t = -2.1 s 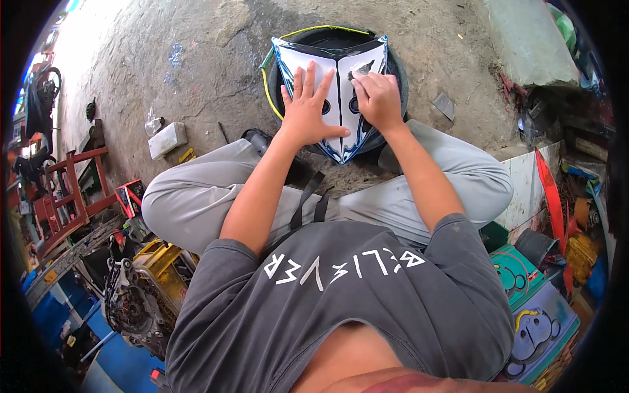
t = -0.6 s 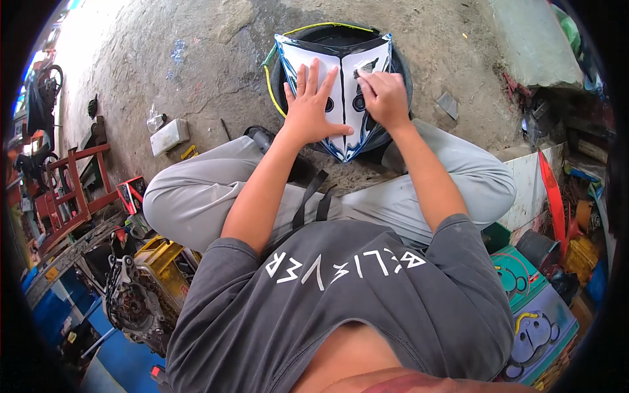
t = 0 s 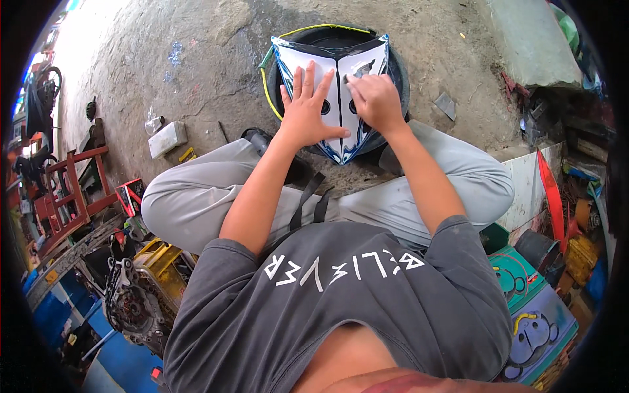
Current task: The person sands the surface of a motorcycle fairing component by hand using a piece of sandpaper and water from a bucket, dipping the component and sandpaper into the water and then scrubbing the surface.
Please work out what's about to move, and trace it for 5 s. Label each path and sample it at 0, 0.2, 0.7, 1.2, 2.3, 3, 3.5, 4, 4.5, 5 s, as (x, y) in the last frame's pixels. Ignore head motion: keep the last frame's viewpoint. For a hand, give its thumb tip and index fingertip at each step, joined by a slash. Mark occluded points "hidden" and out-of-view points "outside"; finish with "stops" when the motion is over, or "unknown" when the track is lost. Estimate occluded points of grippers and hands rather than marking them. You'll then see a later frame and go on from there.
small piece of sandpaper: (351, 80) (375, 65) (356, 79) (374, 67) (364, 72) (365, 71) (360, 74) (357, 77) (369, 68) (356, 79)
right hand: (356, 83)/(354, 78) (370, 72)/(369, 69) (361, 83)/(357, 75) (372, 74)/(368, 66) (364, 84)/(358, 73) (365, 82)/(360, 72) (369, 81)/(362, 71) (361, 86)/(354, 77) (367, 80)/(361, 70) (361, 85)/(356, 75)

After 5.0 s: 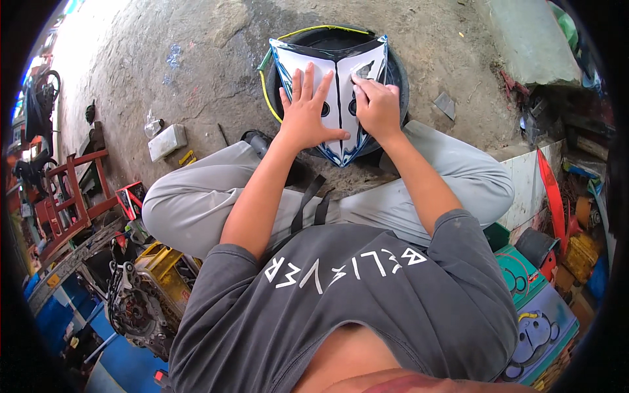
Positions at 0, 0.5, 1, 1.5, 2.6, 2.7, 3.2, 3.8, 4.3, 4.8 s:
small piece of sandpaper: (356, 81) (375, 68) (352, 81) (373, 67) (374, 69) (364, 80) (367, 72) (353, 80) (374, 67) (356, 77)
right hand: (360, 86)/(356, 76) (375, 75)/(371, 67) (359, 87)/(352, 77) (373, 77)/(368, 68) (373, 77)/(370, 68) (368, 87)/(364, 77) (367, 84)/(361, 73) (362, 84)/(356, 75) (372, 76)/(365, 66) (363, 84)/(357, 74)

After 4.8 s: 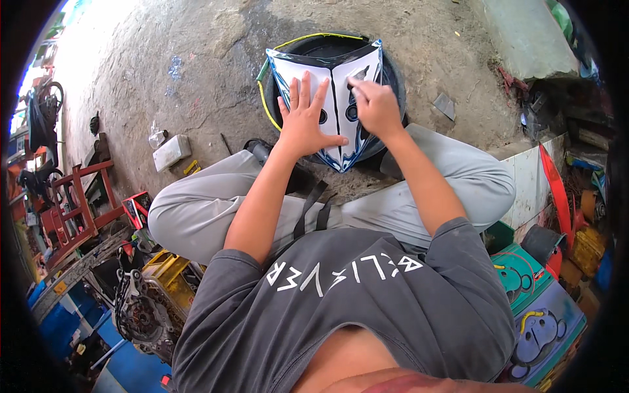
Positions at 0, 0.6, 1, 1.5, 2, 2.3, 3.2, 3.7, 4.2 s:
small piece of sandpaper: (352, 83) (371, 72) (358, 79) (352, 82) (375, 70) (371, 72) (365, 77) (350, 86) (365, 75)
right hand: (359, 89)/(353, 80) (373, 79)/(365, 71) (364, 87)/(354, 80) (364, 86)/(353, 80) (377, 77)/(369, 68) (375, 79)/(367, 72) (365, 89)/(358, 77) (357, 94)/(349, 81) (369, 86)/(361, 74)

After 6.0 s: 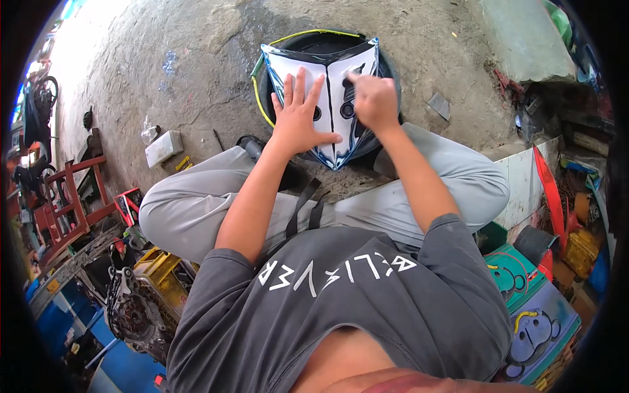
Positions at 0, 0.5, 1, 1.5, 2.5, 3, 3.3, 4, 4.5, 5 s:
small piece of sandpaper: (351, 78) (366, 69) (347, 80) (339, 87) (343, 83) (352, 76) (342, 83) (334, 86) (349, 73) (363, 71)
right hand: (360, 86)/(349, 74) (365, 80)/(357, 70) (354, 90)/(347, 81) (351, 91)/(342, 83) (351, 89)/(343, 79) (359, 82)/(348, 73) (355, 87)/(346, 77) (348, 94)/(337, 82) (359, 82)/(349, 72) (365, 81)/(356, 70)

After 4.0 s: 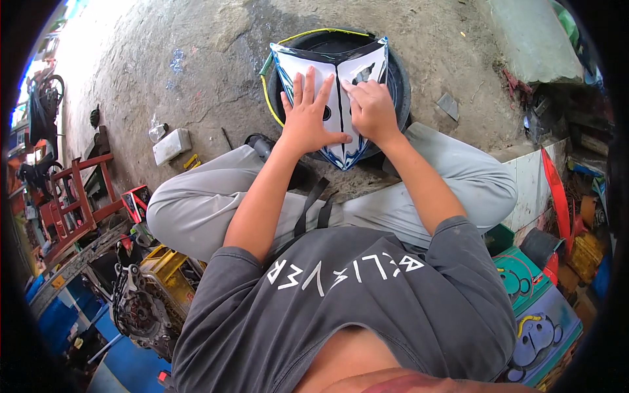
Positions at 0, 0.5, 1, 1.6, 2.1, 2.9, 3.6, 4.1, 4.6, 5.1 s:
small piece of sandpaper: (345, 84) (360, 72) (374, 70) (350, 83) (373, 69) (365, 71) (355, 78) (373, 68) (358, 78) (365, 72)
right hand: (358, 93)/(348, 80) (370, 82)/(360, 71) (376, 80)/(367, 70) (362, 91)/(352, 78) (375, 82)/(364, 70) (373, 81)/(363, 68) (366, 87)/(355, 75) (376, 80)/(367, 69) (365, 90)/(355, 77) (374, 83)/(365, 70)

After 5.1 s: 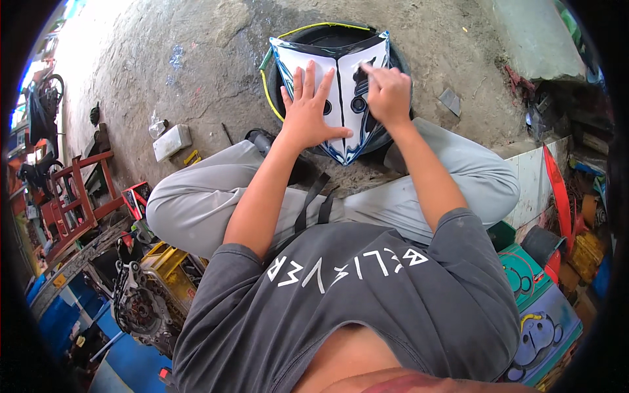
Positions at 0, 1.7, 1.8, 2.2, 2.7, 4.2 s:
right hand: (374, 77)/(364, 65) (362, 87)/(353, 74) (367, 82)/(357, 69) (371, 78)/(362, 66) (372, 77)/(365, 64) (365, 83)/(356, 71)

